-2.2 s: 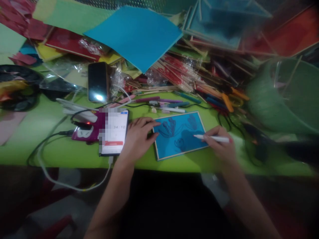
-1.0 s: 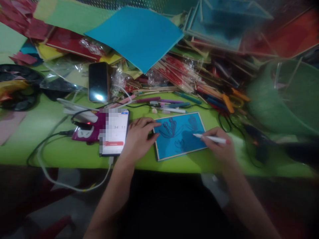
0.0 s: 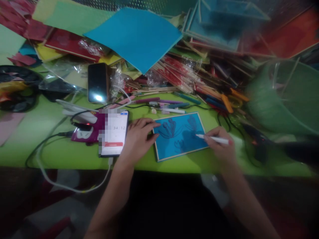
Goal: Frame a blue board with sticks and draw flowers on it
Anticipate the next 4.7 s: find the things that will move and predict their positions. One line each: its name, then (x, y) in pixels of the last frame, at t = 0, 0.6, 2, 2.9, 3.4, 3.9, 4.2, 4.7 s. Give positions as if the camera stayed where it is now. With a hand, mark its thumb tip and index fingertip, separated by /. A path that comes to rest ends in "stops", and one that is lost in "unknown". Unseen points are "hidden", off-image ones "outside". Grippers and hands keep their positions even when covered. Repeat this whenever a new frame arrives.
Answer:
right hand: (204, 136)/(207, 138) (205, 136)/(208, 139) (205, 138)/(208, 141) (205, 140)/(207, 142) (203, 139)/(205, 141) stops

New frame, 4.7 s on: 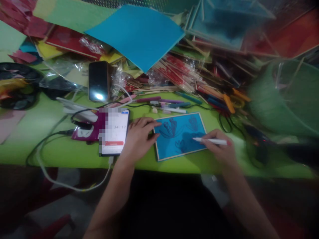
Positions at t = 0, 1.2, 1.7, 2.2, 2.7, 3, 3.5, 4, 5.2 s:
white marker with red end: (211, 141) (210, 138) (217, 137) (222, 139) (219, 140) (218, 140) (219, 141) (226, 142) (225, 142)
right hand: (202, 139)/(203, 140) (201, 136)/(203, 138) (207, 135)/(210, 137) (212, 136)/(214, 136) (209, 138)/(213, 141) (207, 138)/(211, 141) (209, 139)/(213, 142) (215, 139)/(219, 143) (215, 138)/(218, 141)

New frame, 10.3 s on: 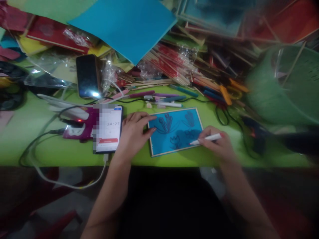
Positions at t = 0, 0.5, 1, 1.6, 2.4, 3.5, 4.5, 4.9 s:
white marker with red end: (207, 139) (215, 137) (216, 136) (238, 127) (245, 131) (232, 129) (221, 113) (187, 111)
left hand: (153, 126)/(156, 118) (153, 126)/(156, 118) (152, 126)/(155, 118) (151, 122)/(154, 118) (143, 110)/(145, 104) (154, 106)/(156, 102) (159, 103)/(161, 102) (158, 101)/(155, 99)
right hand: (197, 139)/(200, 142) (205, 135)/(208, 139) (206, 135)/(210, 138) (228, 124)/(227, 121) (239, 124)/(235, 120) (230, 121)/(229, 124) (214, 112)/(211, 104) (187, 110)/(184, 108)

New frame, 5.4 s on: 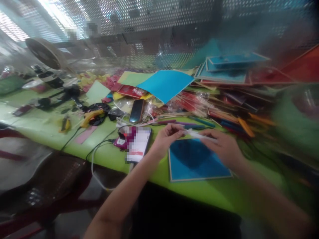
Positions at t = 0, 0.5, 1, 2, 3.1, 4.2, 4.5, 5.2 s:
white marker with red end: (202, 137) (201, 141) (193, 138) (173, 135) stops
purple pen: (192, 126) (192, 126) (192, 126) (181, 115) (242, 122) (201, 143) stops
left hand: (185, 132)/(182, 130) (187, 136)/(184, 134) (179, 129)/(177, 129) (165, 127)/(168, 124) (182, 139)/(178, 145) (172, 166)/(172, 169) stops
right hand: (202, 138)/(198, 136) (199, 142)/(195, 141) (200, 140)/(195, 135) (190, 121)/(188, 120) (233, 117)/(228, 125) (198, 142)/(203, 143) stops

